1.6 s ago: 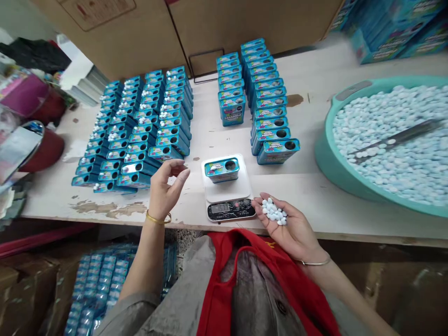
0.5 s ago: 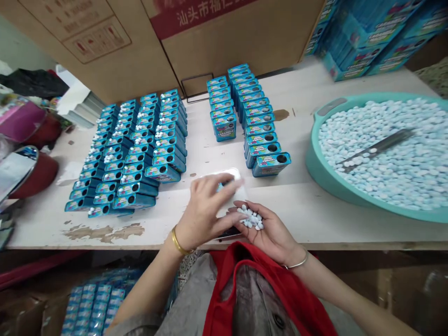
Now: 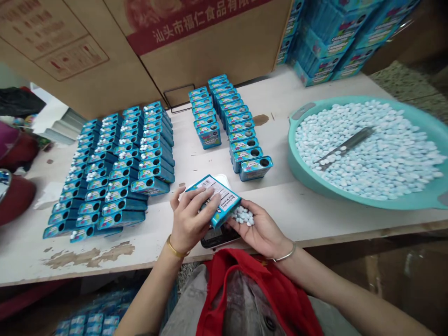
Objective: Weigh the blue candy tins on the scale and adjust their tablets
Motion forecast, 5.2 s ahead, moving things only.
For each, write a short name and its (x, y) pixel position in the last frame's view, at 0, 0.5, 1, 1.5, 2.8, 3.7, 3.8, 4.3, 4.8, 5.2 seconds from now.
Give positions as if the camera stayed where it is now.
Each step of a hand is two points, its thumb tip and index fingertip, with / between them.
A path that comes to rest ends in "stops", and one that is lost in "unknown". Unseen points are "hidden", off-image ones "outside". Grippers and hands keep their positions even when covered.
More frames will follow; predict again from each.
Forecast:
handful of white tablets: (243, 216) (240, 217) (248, 216) (263, 224) (251, 225) (277, 224) (275, 224) (275, 225) (275, 225) (256, 231)
left hand: (214, 209)/(222, 198) (208, 210)/(217, 201) (213, 202)/(203, 190) (181, 203)/(174, 189) (224, 206)/(227, 200) (182, 196)/(180, 189) (191, 199)/(190, 193) (171, 199)/(169, 193) (172, 198)/(171, 193) (231, 226)/(237, 215)
right hand: (238, 201)/(232, 197) (235, 203)/(229, 199) (245, 205)/(239, 202) (260, 214)/(253, 207) (248, 213)/(239, 208) (275, 214)/(265, 205) (273, 215)/(264, 206) (272, 216)/(263, 207) (273, 216)/(264, 207) (253, 220)/(247, 215)

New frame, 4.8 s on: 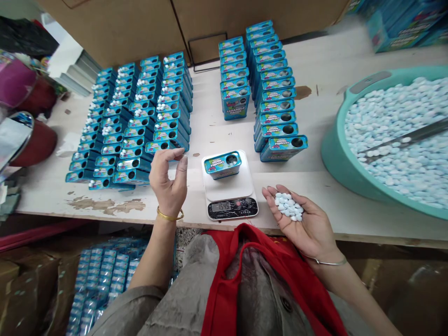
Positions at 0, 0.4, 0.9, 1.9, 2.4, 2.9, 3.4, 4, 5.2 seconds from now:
blue candy tin: (223, 165) (223, 165) (227, 113) (235, 106) stops
blue candy tin: (162, 147) (162, 147) (162, 147) (195, 158) (223, 166) (223, 166) (223, 166) (227, 169) (234, 174)
handful of white tablets: (289, 206) (268, 209) (269, 204) (272, 211) (275, 211) hidden hidden (260, 197) (276, 180)
left hand: (185, 159)/(185, 153) (247, 197)/(257, 187) (225, 122)/(226, 107) (201, 163)/(195, 162) (266, 197)/(262, 185) (287, 224)/(283, 223) (282, 222)/(280, 222) (229, 178)/(225, 159) (243, 182)/(237, 168)
right hand: (289, 198)/(280, 187) (266, 197)/(261, 191) (264, 192)/(258, 188) (268, 201)/(261, 194) (273, 200)/(268, 194) (274, 205)/(268, 199) (269, 205)/(263, 199) (257, 184)/(251, 179) (264, 156)/(251, 154)

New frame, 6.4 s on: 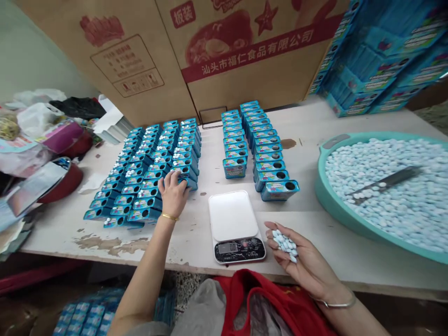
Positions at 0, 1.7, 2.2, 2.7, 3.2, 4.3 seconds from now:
blue candy tin: (183, 180) (232, 209) (234, 212) (228, 212) (226, 211) (234, 202)
handful of white tablets: hidden hidden (259, 225) (253, 223) (250, 221) (272, 220)
left hand: (190, 187)/(187, 188) (229, 223)/(218, 196) (233, 222)/(247, 220) (230, 222)/(240, 219) (224, 220)/(234, 214) (232, 209)/(228, 197)
right hand: (278, 228)/(270, 223) (306, 211)/(300, 204) (254, 210)/(251, 204) (250, 210)/(249, 205) (249, 209)/(246, 204) (274, 214)/(267, 208)

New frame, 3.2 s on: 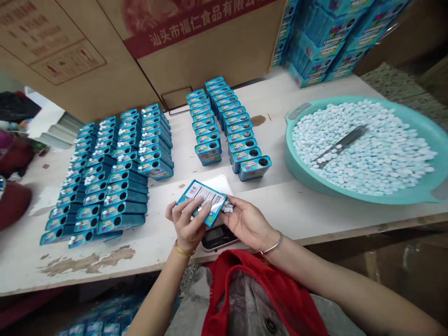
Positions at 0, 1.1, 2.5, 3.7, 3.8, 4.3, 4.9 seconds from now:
blue candy tin: (202, 203) (209, 191) (210, 199) (210, 199) (210, 199) (209, 195) (209, 162)
handful of white tablets: (227, 207) (249, 202) (250, 243) (271, 234) (273, 235) (260, 225) (247, 204)
left hand: (202, 212)/(211, 205) (210, 199)/(203, 187) (243, 242)/(249, 239) (179, 226)/(181, 224) (180, 226)/(182, 225) (216, 203)/(210, 187) (206, 165)/(200, 151)
right hand: (225, 196)/(221, 191) (250, 195)/(243, 191) (244, 233)/(241, 229) (268, 228)/(263, 220) (270, 228)/(263, 221) (255, 217)/(249, 216) (240, 198)/(236, 198)

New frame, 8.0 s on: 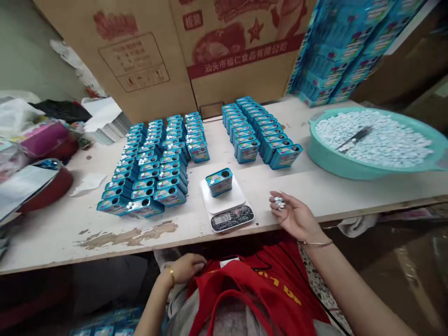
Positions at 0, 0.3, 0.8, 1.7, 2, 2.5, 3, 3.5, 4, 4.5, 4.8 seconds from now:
handful of white tablets: (279, 203) (246, 200) (243, 196) (239, 189) (259, 185) (259, 198) (262, 202) (242, 201) (239, 192) (246, 193) (258, 198)
left hand: (209, 263)/(206, 269) (213, 201)/(201, 184) (222, 179)/(235, 174) (219, 184)/(225, 173) (221, 185)/(215, 177) (196, 197)/(196, 189) (195, 189)/(196, 182) (218, 189)/(220, 177) (213, 189)/(221, 187) (218, 189)/(215, 180) (216, 190)/(210, 174)
right hand: (279, 195)/(275, 192) (245, 188)/(243, 189) (239, 172)/(238, 171) (237, 176)/(237, 174) (256, 177)/(256, 176) (257, 190)/(255, 190) (263, 194)/(258, 191) (244, 190)/(239, 187) (236, 183)/(235, 177) (247, 185)/(245, 181) (261, 190)/(255, 185)

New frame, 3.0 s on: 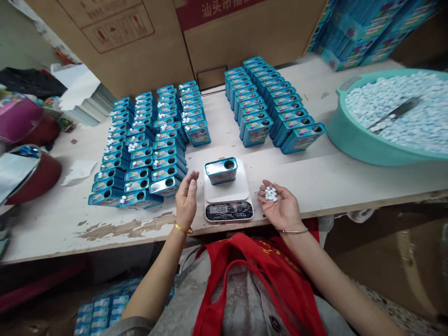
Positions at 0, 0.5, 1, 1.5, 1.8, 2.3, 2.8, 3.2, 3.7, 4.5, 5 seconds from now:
blue candy tin: (221, 171) (231, 174) (220, 171) (223, 169) (221, 170) (229, 162) stops
handful of white tablets: (271, 194) (249, 194) (246, 185) (255, 185) (268, 190) (272, 199) (270, 199) (261, 202) (262, 197) (290, 197) (287, 198)
left hand: (195, 182)/(195, 171) (221, 181)/(224, 168) (216, 182)/(226, 180) (222, 180)/(217, 171) (219, 182)/(211, 163) (203, 199)/(204, 195) (230, 213)/(207, 184) (249, 203)/(257, 194) (255, 190)/(256, 190) (223, 150)/(225, 149) (216, 160)/(219, 157)
right hand: (272, 185)/(268, 181) (252, 181)/(247, 179) (243, 173)/(242, 167) (255, 175)/(253, 171) (272, 180)/(265, 175) (276, 192)/(266, 184) (274, 191)/(266, 182) (264, 191)/(253, 182) (264, 185)/(256, 176) (293, 190)/(284, 180) (289, 190)/(280, 180)

